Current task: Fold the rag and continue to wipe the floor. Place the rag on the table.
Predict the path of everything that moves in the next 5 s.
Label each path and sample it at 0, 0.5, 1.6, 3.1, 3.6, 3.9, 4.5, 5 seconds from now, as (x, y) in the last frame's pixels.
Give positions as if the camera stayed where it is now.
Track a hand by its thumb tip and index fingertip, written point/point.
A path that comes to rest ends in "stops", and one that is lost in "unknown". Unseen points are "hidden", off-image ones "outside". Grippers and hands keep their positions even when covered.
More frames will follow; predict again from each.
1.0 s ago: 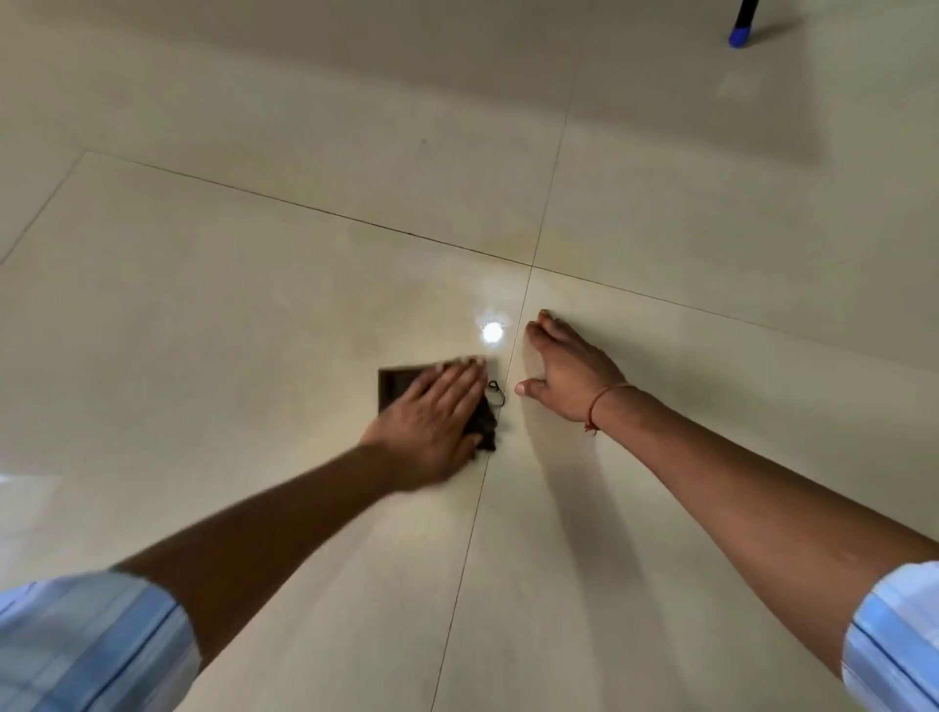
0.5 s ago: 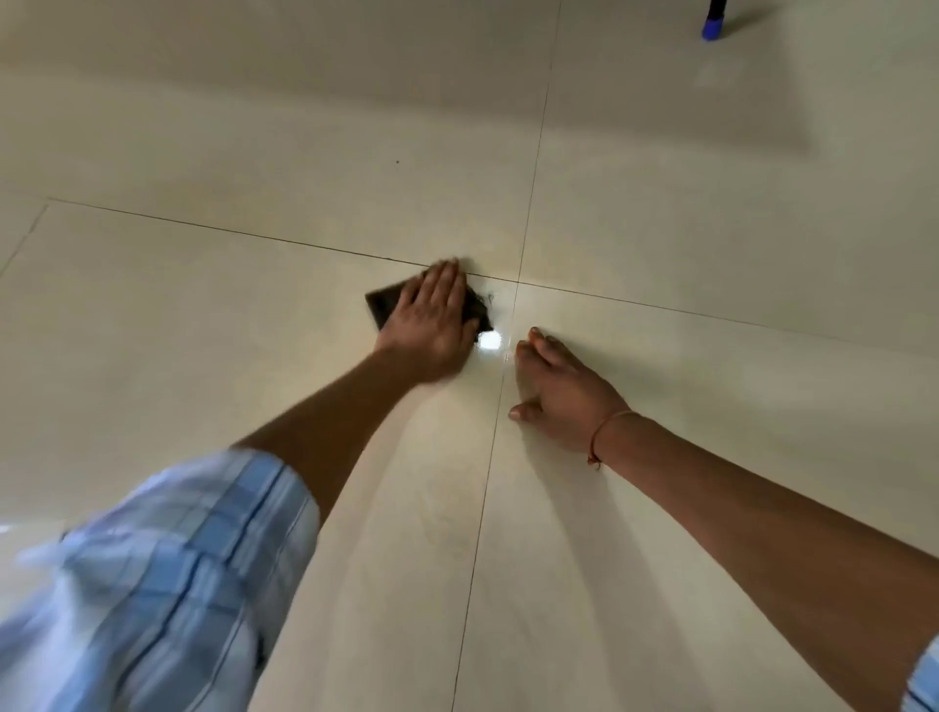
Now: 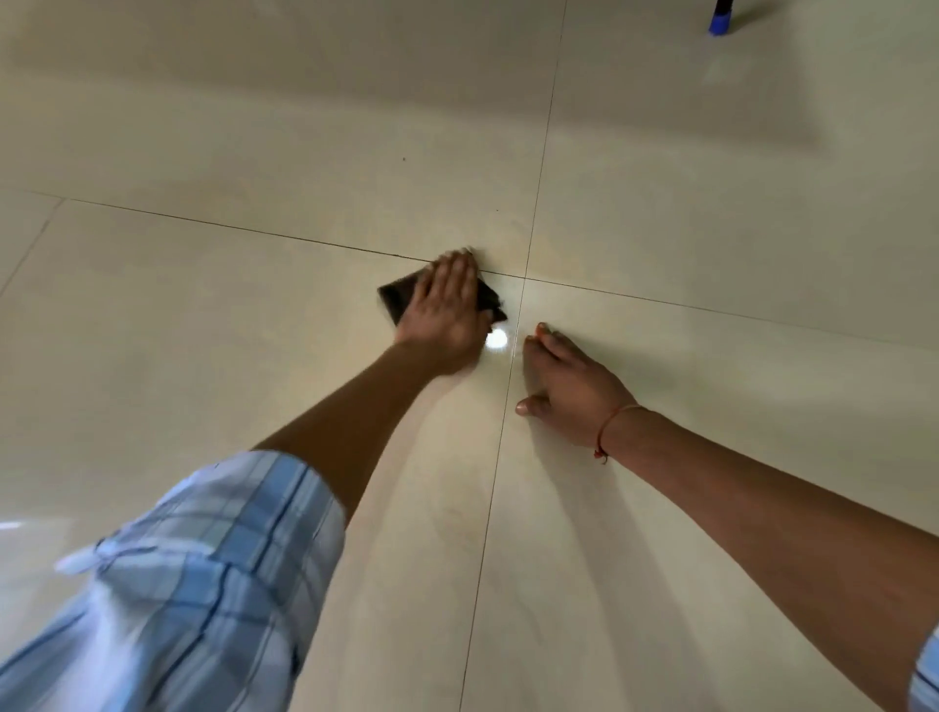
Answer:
dark brown striped rag: (439, 298) (466, 348) (541, 378) hidden hidden hidden hidden hidden
left hand: (487, 308)/(465, 261) (511, 374)/(510, 316) (584, 405)/(585, 347) unknown
right hand: (518, 398)/(530, 332) (516, 403)/(533, 329) (595, 437)/(636, 352) unknown

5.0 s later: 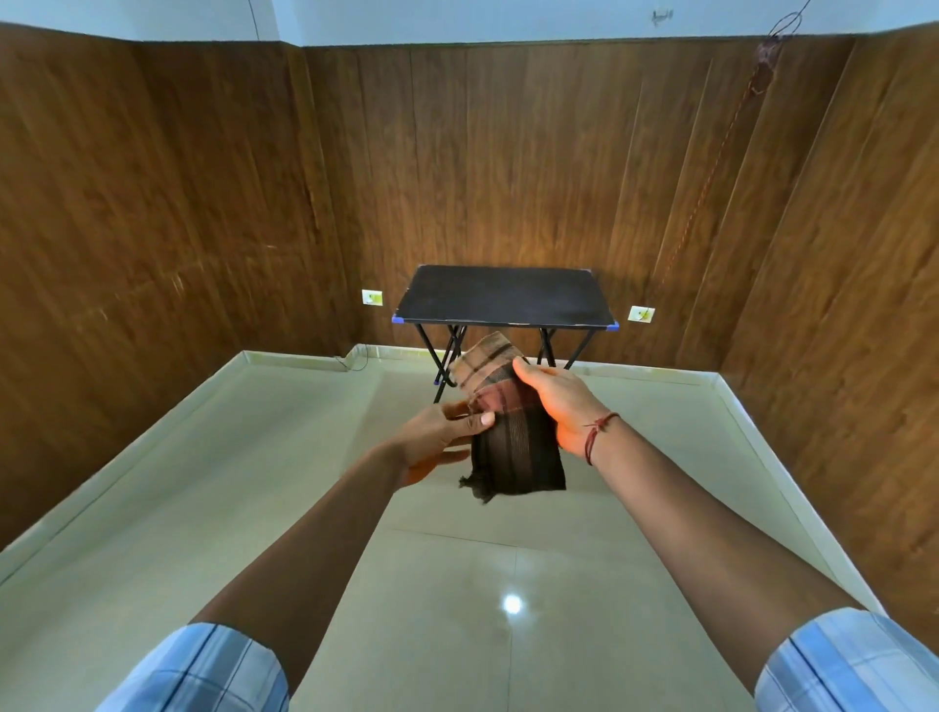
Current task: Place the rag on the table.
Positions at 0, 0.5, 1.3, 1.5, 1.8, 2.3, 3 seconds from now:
dark brown striped rag: (509, 421) (508, 393) (514, 279) (533, 276) (557, 289) (575, 312) (577, 309)
left hand: (499, 415)/(494, 412) (504, 374)/(499, 364) (508, 272)/(509, 268) (525, 273)/(529, 268) (548, 289)/(553, 283) (567, 304)/(564, 307) (567, 310)/(562, 313)
right hand: (512, 362)/(503, 378) (520, 372)/(516, 367) (525, 273)/(525, 273) (545, 268)/(538, 272) (568, 282)/(562, 281) (591, 311)/(588, 310) (591, 315)/(595, 317)

